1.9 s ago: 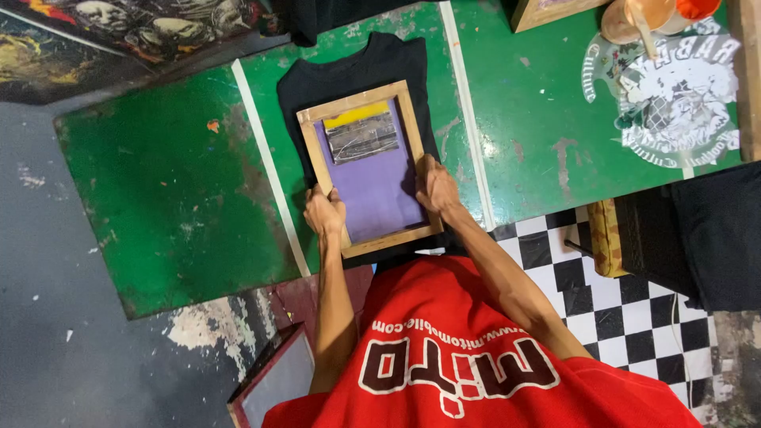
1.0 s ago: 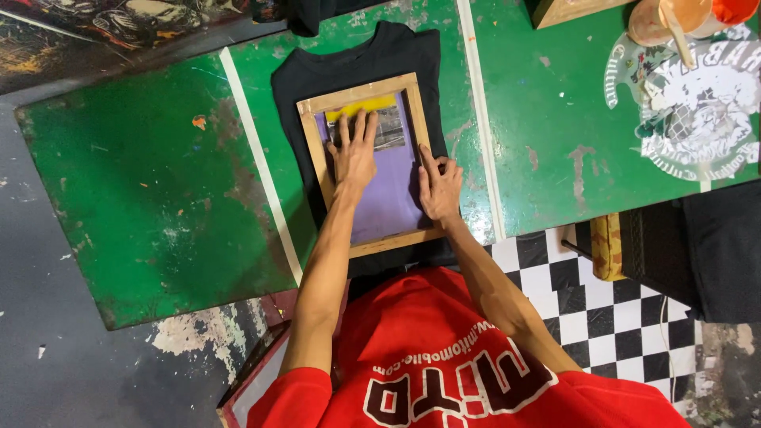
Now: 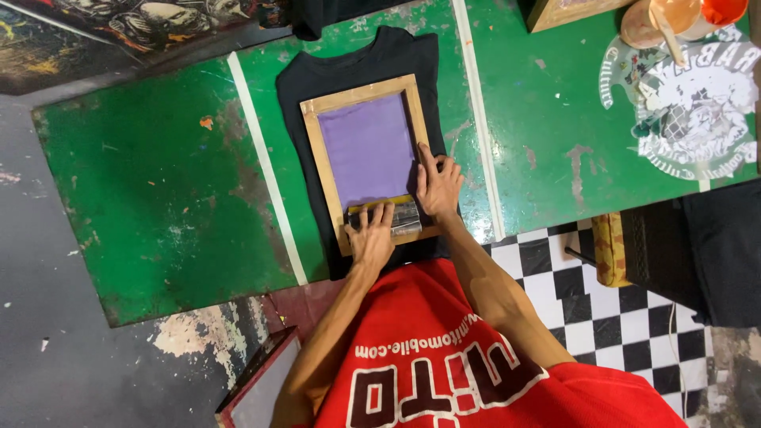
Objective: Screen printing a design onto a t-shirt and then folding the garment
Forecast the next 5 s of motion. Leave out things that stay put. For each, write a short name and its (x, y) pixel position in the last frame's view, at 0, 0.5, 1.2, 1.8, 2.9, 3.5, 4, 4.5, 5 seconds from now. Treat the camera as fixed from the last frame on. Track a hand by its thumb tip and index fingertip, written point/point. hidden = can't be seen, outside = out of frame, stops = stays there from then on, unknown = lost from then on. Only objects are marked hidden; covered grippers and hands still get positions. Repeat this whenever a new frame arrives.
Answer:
squeegee with yellow blade: (385, 219) (369, 127) (376, 182) (378, 202) (382, 221) (364, 130) (379, 211) (370, 125) (368, 139)
left hand: (386, 237)/(390, 204) (369, 151)/(377, 115) (376, 205)/(381, 168) (378, 221)/(385, 186) (381, 244)/(389, 209) (365, 156)/(371, 118) (379, 233)/(385, 197) (367, 153)/(373, 113) (384, 241)/(375, 223)

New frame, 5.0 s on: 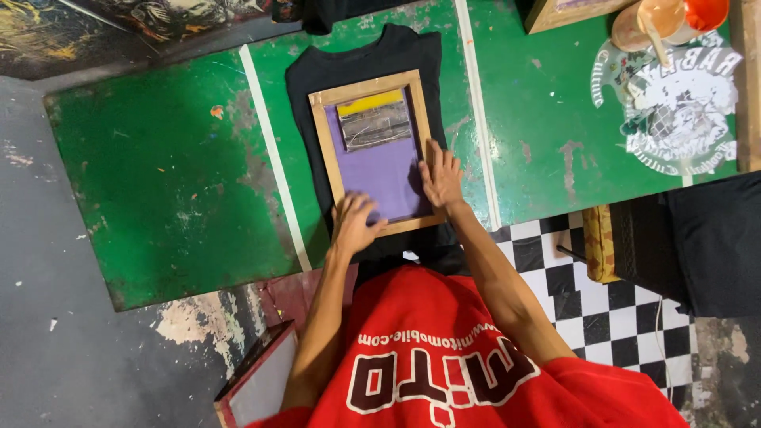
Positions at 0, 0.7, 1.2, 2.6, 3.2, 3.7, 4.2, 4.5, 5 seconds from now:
squeegee with yellow blade: (375, 120) (375, 120) (375, 120) (373, 115) (371, 110) (372, 122) (379, 166) (369, 113) (386, 207)
left hand: (385, 224)/(377, 206) (387, 238)/(376, 226) (382, 235)/(371, 218) (379, 158)/(371, 129) (380, 138)/(378, 102) (367, 135)/(374, 108) (379, 189)/(383, 156) (367, 133)/(373, 103) (386, 225)/(390, 197)
right hand: (421, 161)/(431, 140) (428, 230)/(430, 211) (422, 229)/(434, 206) (425, 154)/(432, 162) (420, 146)/(423, 128) stops

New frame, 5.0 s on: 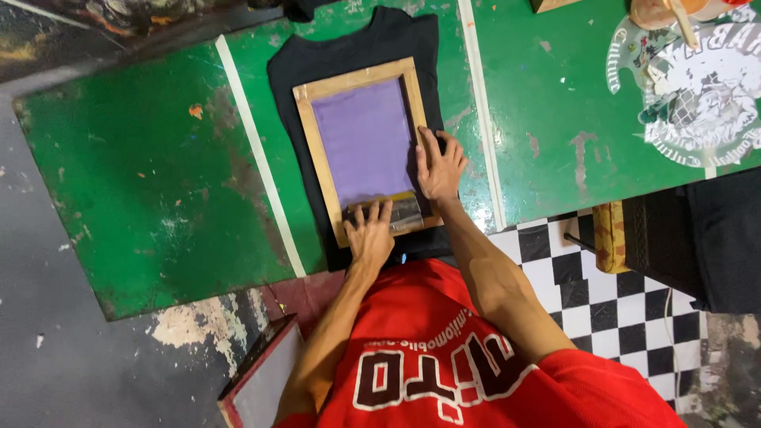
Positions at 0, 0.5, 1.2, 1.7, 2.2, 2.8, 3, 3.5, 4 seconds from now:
squeegee with yellow blade: (384, 215) (358, 116) (364, 160) (363, 161) (366, 147) (379, 208) (378, 208) (364, 111) (363, 123)
left hand: (385, 230)/(389, 201) (360, 135)/(365, 102) (370, 181)/(374, 144) (366, 172)/(374, 144) (372, 169)/(376, 132) (379, 225)/(385, 195) (377, 232)/(383, 197) (358, 136)/(364, 98) (372, 206)/(359, 179)

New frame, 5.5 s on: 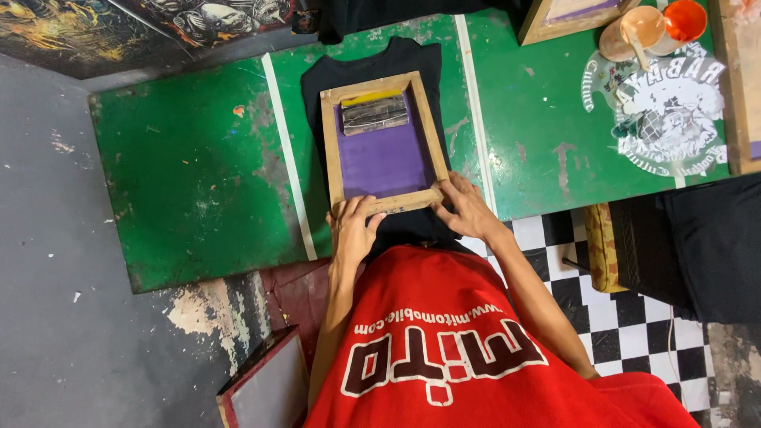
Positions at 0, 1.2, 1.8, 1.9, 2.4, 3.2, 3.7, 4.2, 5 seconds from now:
small wooden screen frame with purple mesh: (384, 145) (382, 153) (384, 157) (385, 156) (413, 154) (557, 140) (559, 131) (568, 134) (568, 134)
left hand: (382, 218)/(372, 200) (384, 230)/(378, 218) (346, 174)/(339, 172) (348, 175)/(340, 174) (375, 185)/(363, 184) (515, 162)/(498, 161) (522, 147)/(504, 150) (505, 173)/(500, 174) (360, 193)/(341, 183)
right hand: (433, 209)/(434, 190) (432, 228)/(427, 210) (422, 168)/(440, 148) (422, 168)/(439, 149) (458, 161)/(469, 153) (606, 143)/(619, 140) (600, 138)/(612, 133) (576, 160)/(573, 162) (442, 167)/(456, 161)

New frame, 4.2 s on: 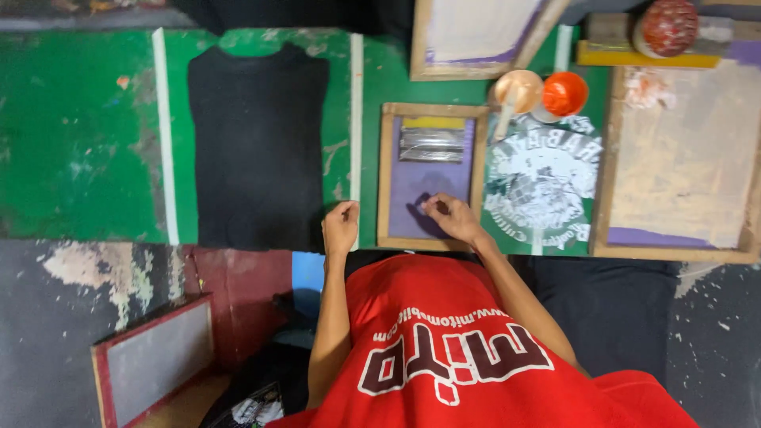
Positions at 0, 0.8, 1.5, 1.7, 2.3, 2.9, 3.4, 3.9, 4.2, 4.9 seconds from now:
folded black t-shirt: (259, 150) (267, 146) (311, 226) (387, 272) (532, 396) (644, 349) (628, 337) (618, 334) hidden hidden
stack of black t-shirts: (604, 319) (604, 319) (604, 319) (604, 319) (604, 319) (604, 319) (604, 319) (589, 325) (593, 331) (573, 361)
black t-shirt with white arched lettering: hidden hidden hidden hidden hidden hidden hidden hidden (615, 333) (573, 378)
left hand: (357, 204)/(356, 203) (235, 187)/(218, 173) (235, 195)/(237, 182) (315, 223)/(329, 208) (500, 319)/(511, 314) (609, 319)/(614, 309) (558, 303)/(590, 300) (559, 301)/(575, 298) (576, 304)/(561, 302) (552, 336)/(548, 329)
right hand: (424, 207)/(427, 207) (313, 181)/(335, 178) (380, 263)/(385, 251) (438, 338)/(457, 323) outside (663, 391)/(681, 401) (648, 289)/(683, 292) (642, 301)/(646, 301) (613, 318)/(620, 312) outside

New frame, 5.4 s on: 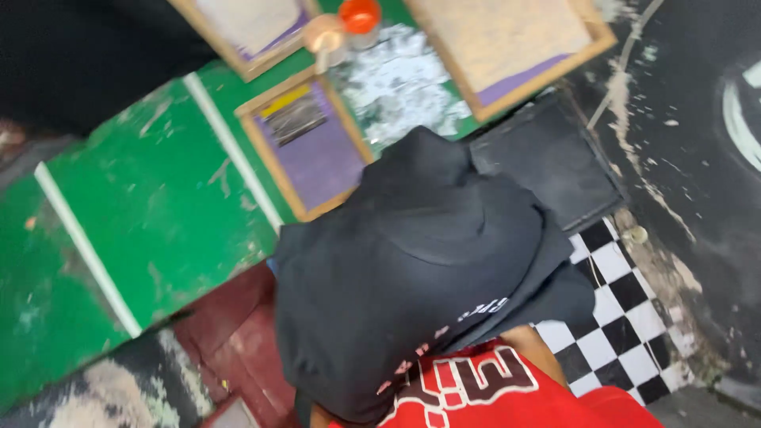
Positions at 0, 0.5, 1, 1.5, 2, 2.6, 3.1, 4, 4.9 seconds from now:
stack of black t-shirts: (422, 273) (295, 285) (188, 288) outside outside stops
black t-shirt with white arched lettering: (428, 285) (268, 302) (139, 311) outside outside outside outside (192, 237) (177, 239)
left hand: (352, 253)/(363, 235) (182, 322)/(191, 293) (69, 367)/(72, 337) (5, 375)/(5, 348) (34, 330)/(29, 336) (30, 343)/(32, 344) outside (162, 293)/(170, 287) (125, 277)/(111, 287)
right hand: (401, 285)/(377, 273) (265, 269)/(255, 265) (17, 279)/(41, 278) outside (37, 305)/(60, 308) outside/(31, 342) (25, 292)/(47, 304) (227, 256)/(241, 259) (233, 236)/(243, 240)

